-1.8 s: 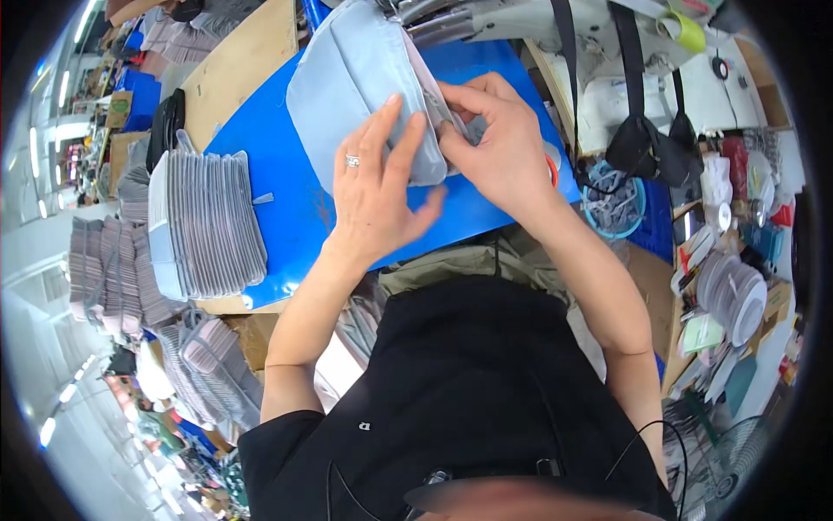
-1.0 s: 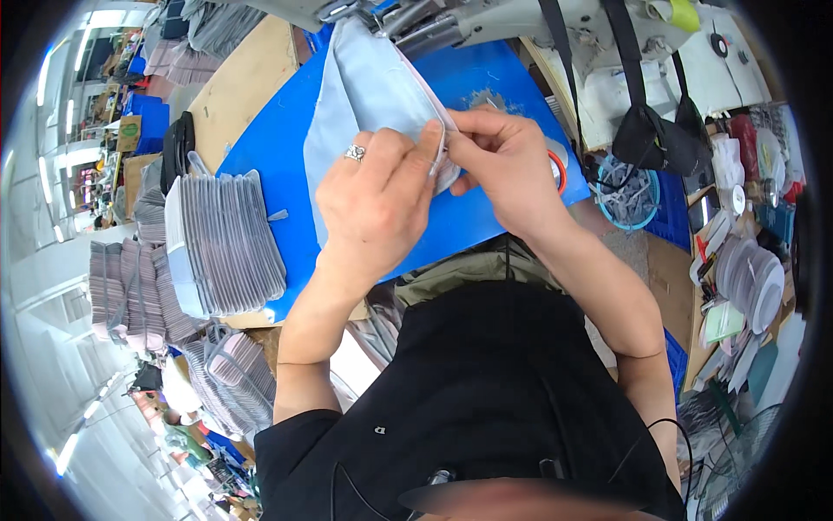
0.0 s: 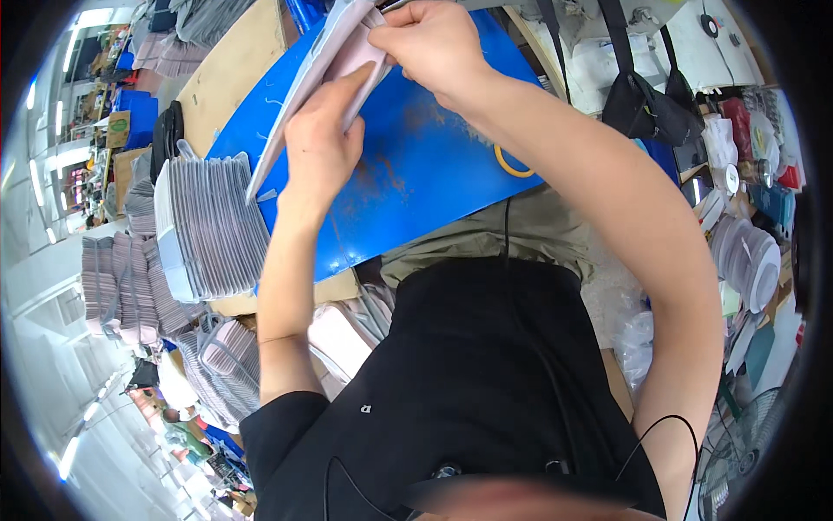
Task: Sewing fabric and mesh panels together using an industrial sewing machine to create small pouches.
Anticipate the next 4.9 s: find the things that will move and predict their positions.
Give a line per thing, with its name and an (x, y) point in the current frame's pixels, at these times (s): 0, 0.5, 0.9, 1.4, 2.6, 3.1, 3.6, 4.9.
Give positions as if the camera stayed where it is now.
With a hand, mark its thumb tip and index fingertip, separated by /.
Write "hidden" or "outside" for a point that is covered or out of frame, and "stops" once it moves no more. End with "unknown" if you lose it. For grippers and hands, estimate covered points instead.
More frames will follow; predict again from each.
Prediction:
light blue and pink fabric pouch: (328, 65) (347, 81) (344, 99) (325, 117) (408, 143) (376, 124) (325, 76) (315, 57)
left hand: (354, 111)/(372, 65) (405, 105)/(412, 77) (324, 75)/(346, 9) (275, 66)/(350, 28) (404, 63)/(380, 31) (450, 204)/(465, 176) (406, 132)/(422, 97) (284, 82)/(362, 37)
right hand: (377, 37)/(379, 27) (386, 39)/(384, 35) (380, 54)/(368, 39) (383, 45)/(378, 35) (450, 116)/(431, 75) (477, 177)/(463, 160) (427, 115)/(413, 98) (375, 47)/(385, 30)

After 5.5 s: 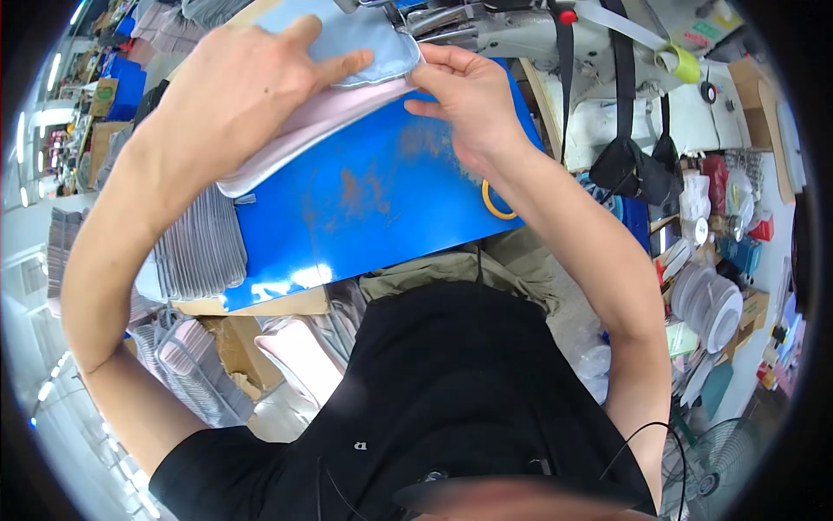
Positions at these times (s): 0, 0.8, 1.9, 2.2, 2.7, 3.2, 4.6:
light blue and pink fabric pouch: (332, 78) (262, 114) (355, 109) (307, 90) (358, 76) (331, 73) (323, 160)
left hand: (293, 73)/(373, 48) (379, 83)/(371, 76) (413, 158)/(433, 137) (400, 111)/(417, 88) (344, 80)/(354, 23) (313, 88)/(381, 55) (410, 85)/(407, 63)
right hand: (403, 70)/(401, 59) (405, 66)/(405, 56) (443, 148)/(434, 132) (416, 99)/(408, 87) (400, 60)/(397, 53) (400, 75)/(403, 58) (415, 58)/(412, 53)

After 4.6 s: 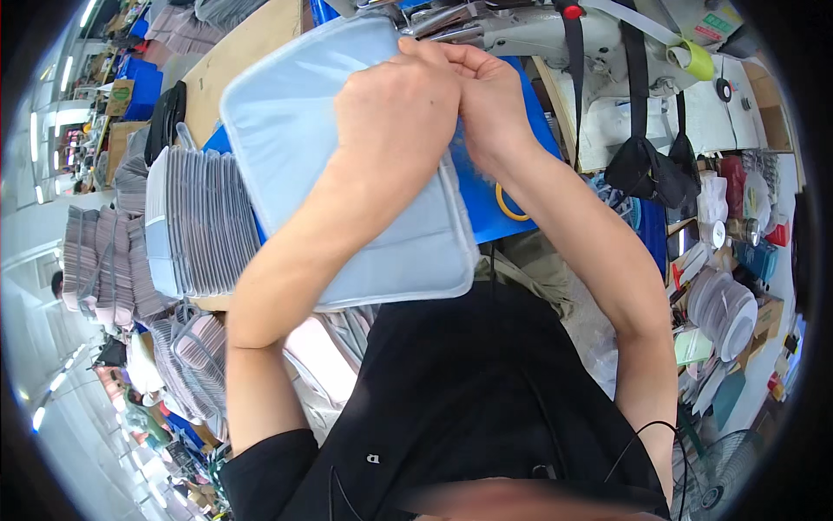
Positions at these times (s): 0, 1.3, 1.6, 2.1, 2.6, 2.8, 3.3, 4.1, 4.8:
light blue and pink fabric pouch: (332, 163) (364, 165) (366, 170) (361, 147) (360, 149) (363, 146) (363, 140) (341, 107) (338, 68)
left hand: (417, 86)/(413, 64) (278, 184)/(274, 164) (274, 186)/(273, 166) (277, 166)/(279, 147) (275, 162)/(277, 146) (275, 164)/(280, 146) (296, 196)/(304, 173) (266, 142)/(276, 128) (269, 113)/(280, 95)
right hand: (421, 58)/(419, 53) (428, 102)/(410, 68) (431, 97)/(403, 65) (429, 85)/(408, 69) (555, 28)/(543, 17) (469, 145)/(483, 125) (466, 178)/(471, 133) (443, 100)/(415, 79) unknown

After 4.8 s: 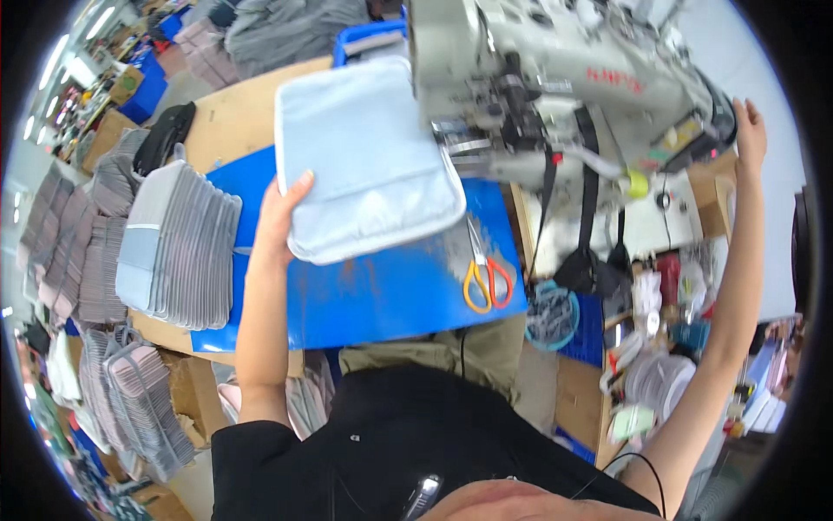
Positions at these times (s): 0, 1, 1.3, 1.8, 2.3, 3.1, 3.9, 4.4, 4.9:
light blue and pink fabric pouch: (364, 156) (343, 214) (346, 227) (343, 229) (355, 206) (374, 89) stops
scissors with red and yellow handles: (483, 267) (478, 262) (491, 279) (438, 253) (464, 250) (472, 268) (463, 257) (464, 260) (451, 261)
pink fabric pouch panel: (253, 375) (253, 375) (253, 375) (253, 375) (253, 375) (253, 375) (254, 421) (301, 337) (356, 318)
left hand: (311, 175)/(311, 161) (300, 247)/(303, 232) (296, 249)/(309, 242) (293, 252)/(304, 244) (311, 220)/(313, 211) (296, 215)/(293, 202) (297, 409)/(287, 411) (356, 355)/(355, 345) (404, 364)/(413, 352)
right hand: (734, 92)/(738, 95) (477, 298)/(493, 261) (499, 306)/(510, 266) (428, 285)/(436, 237) (458, 271)/(470, 245) (475, 288)/(493, 265) (481, 264)/(482, 241) (480, 269)/(484, 247) (379, 266)/(377, 255)

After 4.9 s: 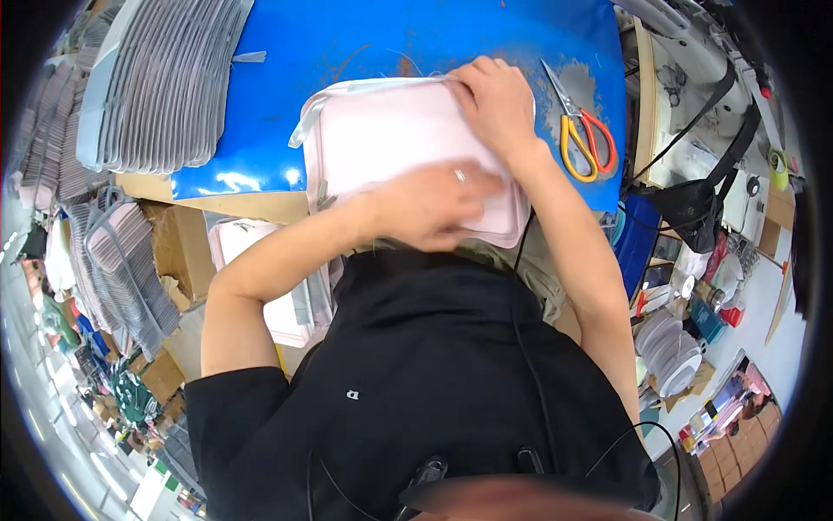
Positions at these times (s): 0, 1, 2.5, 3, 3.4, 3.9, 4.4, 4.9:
pink fabric pouch panel: (410, 156) (404, 147) (397, 106) (395, 74) (414, 99) (434, 154) (570, 132) outside
grey-blue panel with mesh pocket: (102, 78) (102, 78) (429, 244) (415, 170) (424, 176) (434, 208) (445, 185) (454, 73)
left hand: (455, 234)/(471, 220) (230, 67)/(211, 32) (350, 145)/(349, 152) (359, 76)/(352, 73) (348, 99)/(344, 91) (352, 136)/(344, 135) (368, 51)/(357, 48) outside
right hand: (449, 91)/(450, 75) (469, 73)/(477, 70) (466, 162)/(477, 166) (451, 101)/(461, 98) (499, 128)/(508, 124) (518, 165)/(556, 165) (559, 160)/(557, 145) (610, 52)/(585, 59)

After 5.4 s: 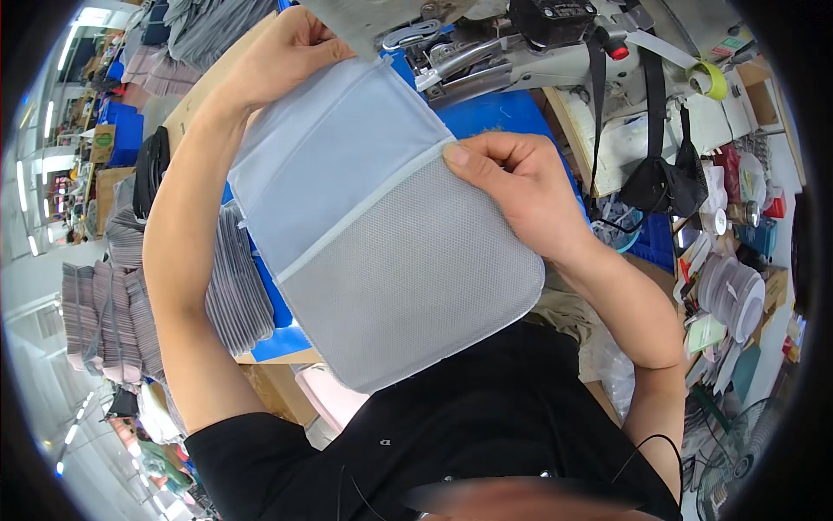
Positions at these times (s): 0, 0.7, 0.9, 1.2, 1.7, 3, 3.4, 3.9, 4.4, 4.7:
pink fabric pouch panel: hidden hidden hidden hidden hidden hidden (419, 153) (378, 150) (369, 147) (407, 170)
grey-blue panel with mesh pocket: (384, 221) (374, 200) (377, 190) (382, 180) (373, 163) (365, 125) (389, 115) (312, 115) (294, 110) (306, 108)
left hand: (332, 53)/(333, 28) (339, 30)/(342, 4) (342, 24)/outside (348, 17)/outside (362, 8)/outside (429, 180)/(442, 174) (451, 205)/(424, 173) (389, 216)/(400, 208) (435, 209)/(454, 207) (404, 201)/(447, 179)
right hand: (451, 156)/(440, 169) (445, 122)/(433, 133) (440, 105)/(427, 114) (444, 107)/(431, 116) (439, 99)/(425, 100) (444, 141)/(433, 141) (420, 89)/(414, 89) (410, 124)/(411, 113) (431, 127)/(436, 111) (424, 133)/(409, 115)

